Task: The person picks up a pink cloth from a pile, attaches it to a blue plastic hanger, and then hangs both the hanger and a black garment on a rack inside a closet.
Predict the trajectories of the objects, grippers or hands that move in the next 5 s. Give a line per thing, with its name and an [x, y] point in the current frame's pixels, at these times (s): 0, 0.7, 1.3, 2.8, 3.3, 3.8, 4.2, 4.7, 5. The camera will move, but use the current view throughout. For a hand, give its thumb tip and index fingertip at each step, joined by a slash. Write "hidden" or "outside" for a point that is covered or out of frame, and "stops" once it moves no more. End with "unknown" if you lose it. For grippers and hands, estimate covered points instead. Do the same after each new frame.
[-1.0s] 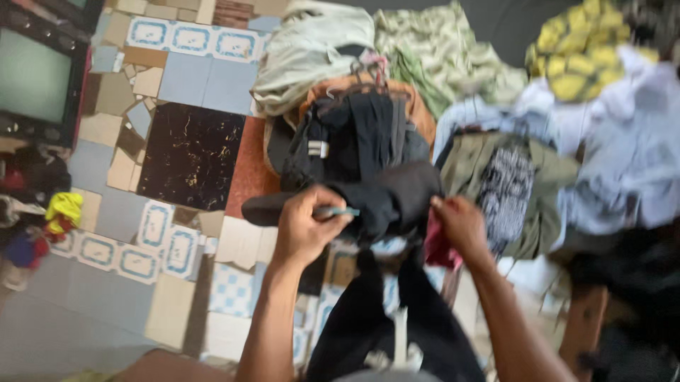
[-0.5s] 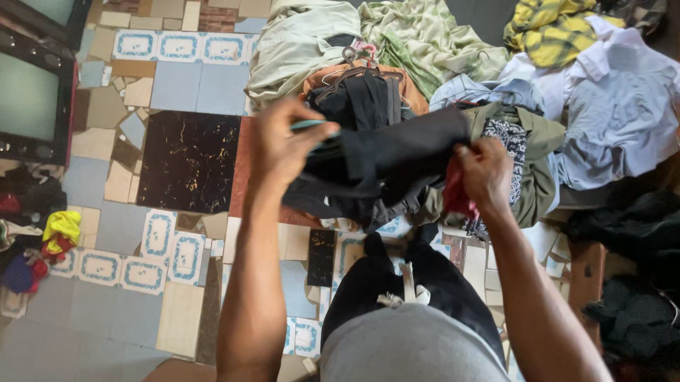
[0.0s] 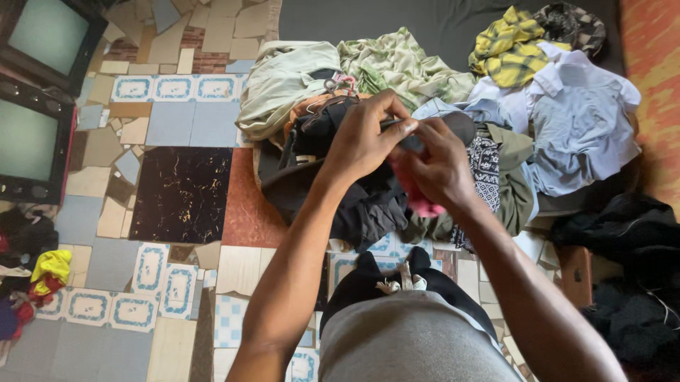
black jacket on blue plastic hanger: [367, 186] [352, 201] [372, 255] outside outside hidden hidden hidden hidden
pink cloth: [416, 191] [387, 203] [409, 266] outside outside hidden hidden hidden hidden
left hand: [412, 121]/[401, 121] [337, 189]/[324, 177] [347, 260]/[337, 249] outside unknown
right hand: [400, 150]/[408, 126] [349, 162]/[364, 166] [350, 269]/[350, 259] outside outside unknown

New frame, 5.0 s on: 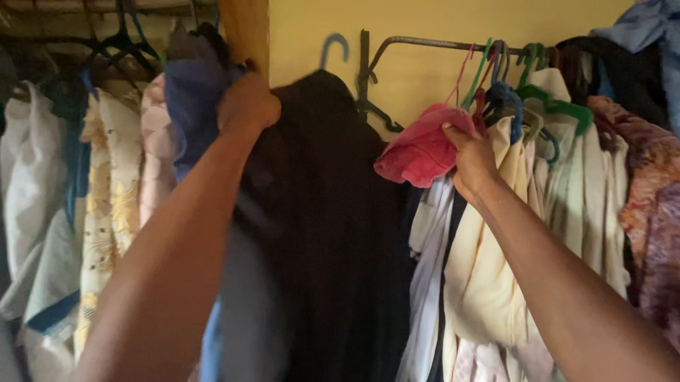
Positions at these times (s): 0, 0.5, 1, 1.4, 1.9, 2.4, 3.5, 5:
black jacket on blue plastic hanger: [319, 233] [323, 189] [321, 171] [325, 187] [310, 174] [318, 180] [318, 180] hidden
pink cloth: [423, 147] [414, 138] [408, 127] [414, 140] [419, 154] [411, 149] [537, 165] hidden
left hand: [270, 106]/[263, 93] [296, 89]/[282, 75] [320, 80]/[310, 66] [327, 122]/[318, 111] [363, 137]/[356, 94] [357, 142]/[354, 100] [489, 102]/[488, 101] unknown
right hand: [446, 125]/[473, 90] [425, 108]/[419, 102] [416, 100]/[414, 100] [420, 113]/[425, 113] [419, 127]/[414, 111] [420, 128]/[413, 111] [570, 110]/[562, 98] unknown

